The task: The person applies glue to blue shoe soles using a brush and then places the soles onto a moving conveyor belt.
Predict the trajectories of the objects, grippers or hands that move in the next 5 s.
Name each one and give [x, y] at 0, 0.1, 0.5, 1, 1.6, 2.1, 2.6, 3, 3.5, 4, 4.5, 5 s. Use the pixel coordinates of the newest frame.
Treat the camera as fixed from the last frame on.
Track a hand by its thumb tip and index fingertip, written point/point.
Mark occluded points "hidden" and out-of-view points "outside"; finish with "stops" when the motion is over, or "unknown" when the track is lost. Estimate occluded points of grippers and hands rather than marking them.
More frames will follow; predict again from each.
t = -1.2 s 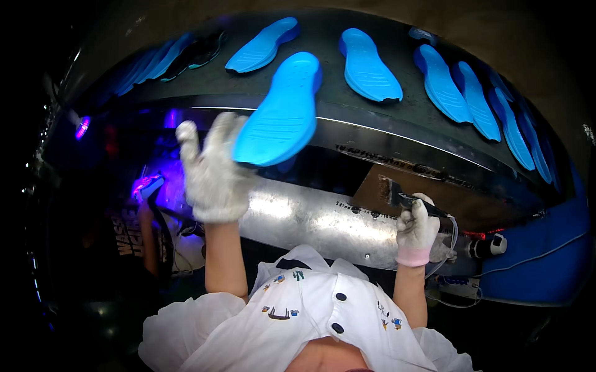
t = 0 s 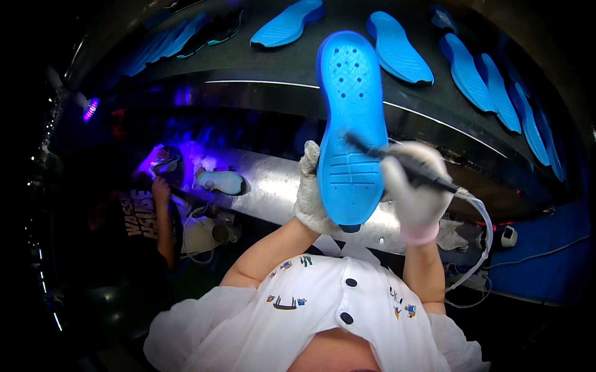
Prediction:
blue shoe sole: [351, 130] [356, 131] [352, 122] [365, 130] [358, 156] [342, 142] [339, 134] [382, 68] [417, 16] stops
blue shoe sole: [286, 25] [286, 25] [286, 25] [286, 25] [286, 25] [286, 25] [286, 25] [286, 25] [304, 27] [279, 80] [297, 111] [325, 129]
black glue brush with tube: [400, 163] [394, 166] [350, 221] [365, 194] [351, 207] [363, 199] [383, 200] [426, 189] [428, 179] [424, 175] [333, 158] [372, 140]
left hand: [299, 143]/[364, 141] [304, 141]/[372, 143] [295, 126]/[373, 129] [309, 107]/[373, 127] [328, 115]/[351, 124] [319, 98]/[345, 112] [298, 85]/[338, 87] [406, 64]/[415, 38] [271, 64]/[266, 57] [229, 91]/[302, 91] [251, 131]/[328, 120] [267, 152]/[333, 140]
right hand: [373, 171]/[380, 157] [373, 171]/[381, 159] [349, 210]/[350, 196] [359, 205]/[359, 189] [353, 220]/[349, 207] [365, 208]/[360, 193] [378, 207]/[380, 186] [416, 199]/[427, 183] [425, 182]/[429, 173] [430, 174]/[424, 168] [332, 151]/[335, 138] [346, 156]/[350, 143]

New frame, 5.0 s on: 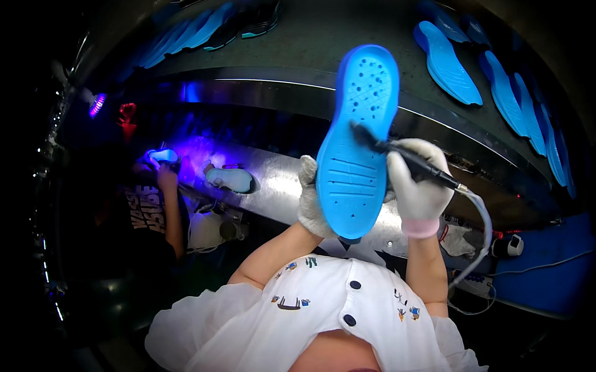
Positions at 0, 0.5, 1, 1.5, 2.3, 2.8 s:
blue shoe sole: [359, 142] [346, 128] [353, 122] [364, 154] [344, 141] [339, 136]
black glue brush with tube: [403, 155] [342, 225] [368, 180] [361, 198] [373, 196] [392, 199]
left hand: [289, 158]/[358, 148] [286, 139]/[365, 136] [286, 106]/[361, 116] [331, 119]/[342, 123] [309, 102]/[341, 100] [285, 106]/[323, 97]
right hand: [376, 170]/[382, 157] [344, 212]/[346, 202] [359, 200]/[356, 187] [356, 215]/[349, 201] [378, 210]/[368, 196] [386, 204]/[386, 186]

